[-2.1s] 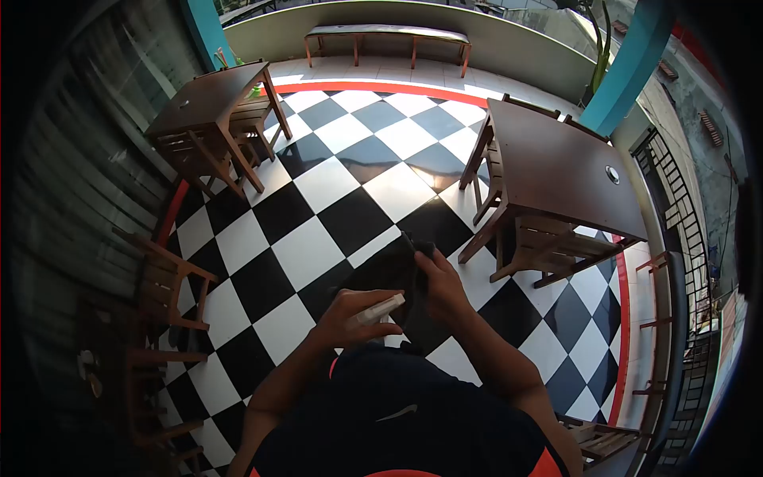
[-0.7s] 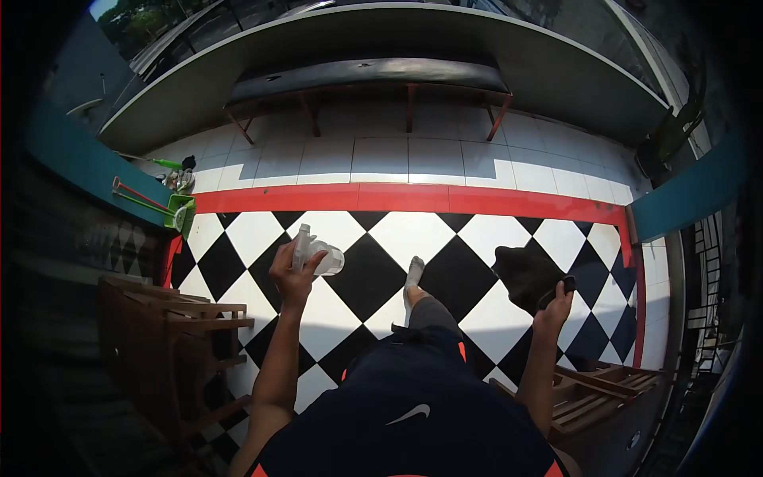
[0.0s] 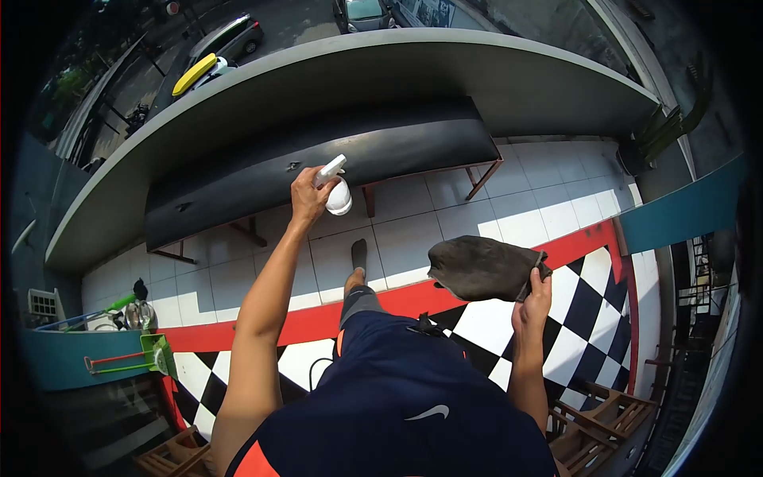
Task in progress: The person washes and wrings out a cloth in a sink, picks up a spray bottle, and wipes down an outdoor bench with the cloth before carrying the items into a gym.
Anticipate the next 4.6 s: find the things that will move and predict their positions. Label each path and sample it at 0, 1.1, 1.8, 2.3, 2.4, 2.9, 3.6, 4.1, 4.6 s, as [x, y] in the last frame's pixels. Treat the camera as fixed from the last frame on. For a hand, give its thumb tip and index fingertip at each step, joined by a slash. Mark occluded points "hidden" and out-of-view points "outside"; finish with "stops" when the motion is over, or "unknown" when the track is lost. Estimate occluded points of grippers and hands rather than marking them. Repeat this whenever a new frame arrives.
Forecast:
clear spray bottle with white trigger: [336, 191] [333, 120] stops
olive-brown cloth: [483, 268] [422, 139] [164, 372] [101, 322] [82, 314] [60, 283] [44, 186] [83, 137] [85, 134]
left hand: [338, 179]/[327, 167] [418, 145]/[421, 134] [142, 366]/[148, 349] [96, 336]/[78, 337] [96, 325]/[71, 317] [59, 286]/[58, 276] [39, 182]/[42, 188] [82, 135]/[83, 138] [83, 125]/[85, 127]
right hand: [538, 268]/[534, 258] [506, 171]/[514, 176] [160, 352]/[168, 368] [101, 316]/[104, 327] [83, 309]/[83, 320] [57, 287]/[64, 290] [42, 191]/[43, 194] [84, 141]/[85, 139] [94, 131]/[95, 128]

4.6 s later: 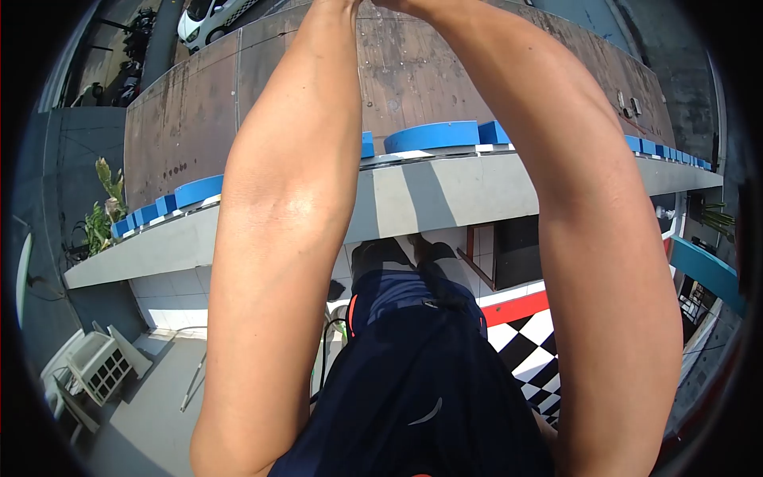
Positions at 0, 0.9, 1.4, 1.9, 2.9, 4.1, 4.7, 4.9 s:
olive-brown cloth: outside outside [588, 126] [602, 418] [602, 410] [668, 248] [659, 220] [659, 220]
left hand: outside outside [654, 128]/[660, 110] [603, 466]/[614, 460] [613, 383]/[612, 383] [675, 242]/[672, 241] [658, 244]/[653, 240] [642, 251]/[634, 254]
right hand: outside outside [607, 190]/[595, 150] [607, 455]/[614, 450] [593, 432]/[591, 431] [686, 244]/[684, 242] [656, 249]/[654, 248] [655, 242]/[647, 244]

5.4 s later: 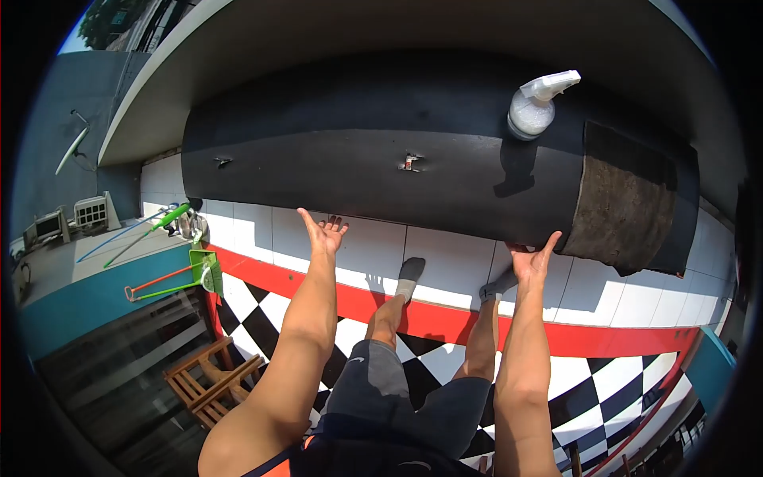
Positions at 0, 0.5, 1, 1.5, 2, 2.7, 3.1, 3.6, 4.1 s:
clear spray bottle with white trigger: [534, 109] [534, 109] [534, 109] [534, 109] [534, 109] [505, 162] [399, 240] [370, 214] [365, 215]
long black padded bench with torn spots: [423, 149] [401, 156] [451, 172] [483, 180] [451, 203] [342, 208] [384, 208] [449, 310] [449, 310]
left hand: [298, 208]/[323, 220] [291, 201]/[310, 197] [297, 221]/[318, 227] [373, 223]/[389, 218] [347, 245]/[368, 241] [245, 250]/[267, 249] [253, 240]/[266, 235] [215, 190]/[206, 182] outside
right hand: [560, 232]/[536, 224] [555, 238]/[544, 230] [565, 256]/[548, 257] [638, 263]/[619, 246] [618, 314]/[600, 297] [470, 161]/[516, 141] [362, 244]/[413, 230] [350, 229]/[384, 197] [597, 147]/[602, 141]

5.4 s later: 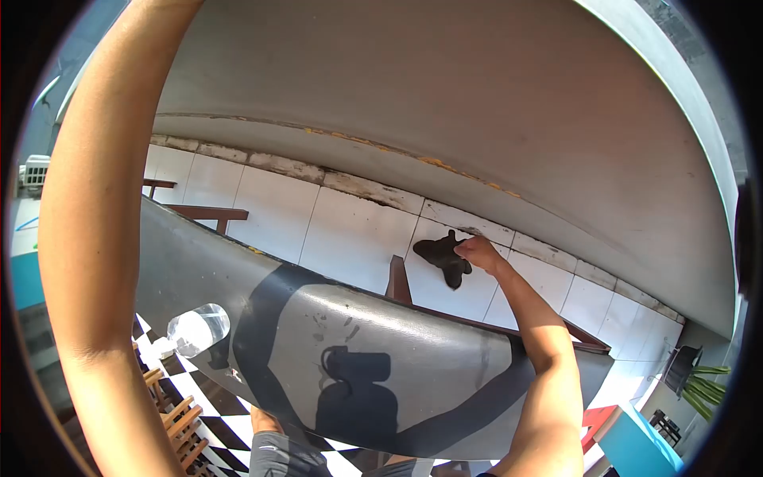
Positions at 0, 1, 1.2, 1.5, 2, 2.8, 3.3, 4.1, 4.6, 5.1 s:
clear spray bottle with white trigger: [192, 333] [192, 333] [192, 333] [192, 333] [192, 333] [192, 333] [194, 332] outside outside outside
olive-brown cloth: [445, 256] hidden outside outside [381, 408] [370, 414] [353, 408] stops

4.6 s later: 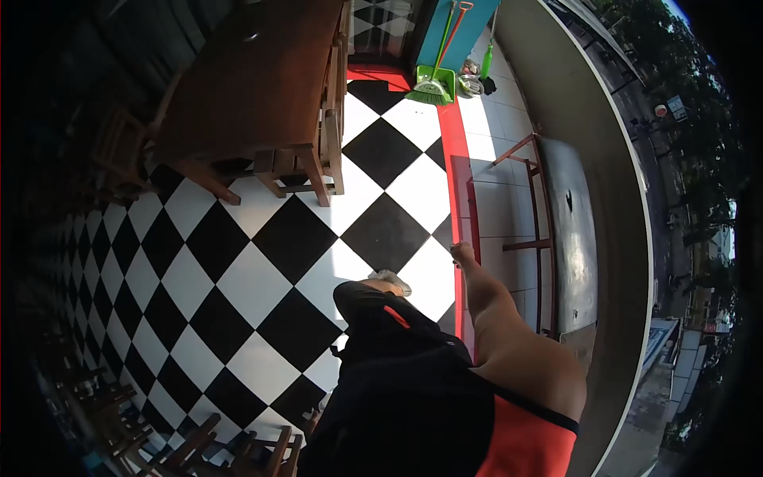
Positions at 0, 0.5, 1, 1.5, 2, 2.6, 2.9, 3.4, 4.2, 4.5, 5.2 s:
clear spray bottle with white trigger: [283, 403] [154, 365] [163, 402] [89, 358] [39, 320] hidden hidden hidden hidden hidden hidden
left hand: [302, 403]/[297, 404] [157, 377]/[153, 377] [160, 402]/[161, 405] [88, 361]/[88, 363] [34, 319]/[34, 321] unknown
right hand: [450, 244]/[453, 252] [246, 281]/[254, 282] [120, 267]/[126, 265] [89, 245]/[91, 246] [39, 314]/[38, 313] unknown

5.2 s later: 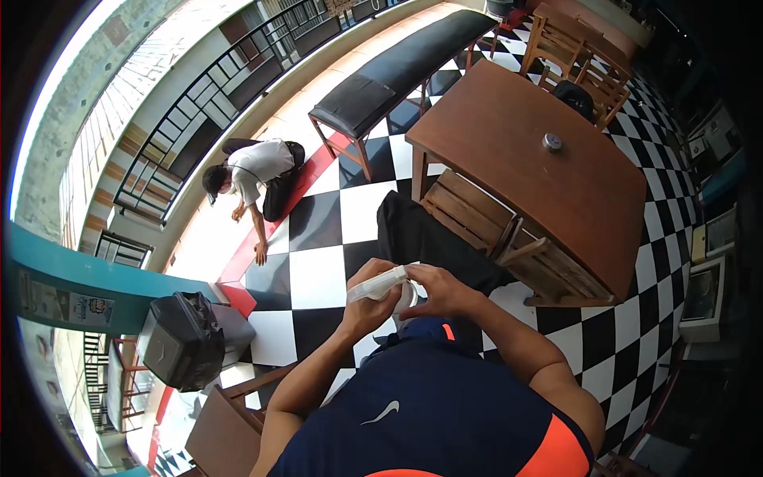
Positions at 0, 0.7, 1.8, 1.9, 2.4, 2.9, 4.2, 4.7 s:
clear spray bottle with white trigger: [392, 290] [267, 160] [434, 33] [451, 25] [532, 14] [601, 45] [690, 111] [683, 95]
dark gray cloth: [353, 105] [353, 95] [450, 45] [463, 40] [532, 36] [609, 65] [690, 128] [684, 105]
left hand: [398, 285]/[396, 273] [270, 156]/[268, 157] [437, 35]/[438, 33] [451, 26]/[454, 25] [533, 17]/[543, 18] [602, 48]/[608, 49] [689, 113]/[694, 116] [683, 97]/[685, 97]
right hand: [403, 317]/[393, 267] [342, 117]/[348, 113] [455, 27]/[454, 29] [473, 29]/[475, 33] [543, 23]/[544, 29] [616, 55]/[614, 59] [697, 125]/[697, 128] [692, 104]/[692, 110]

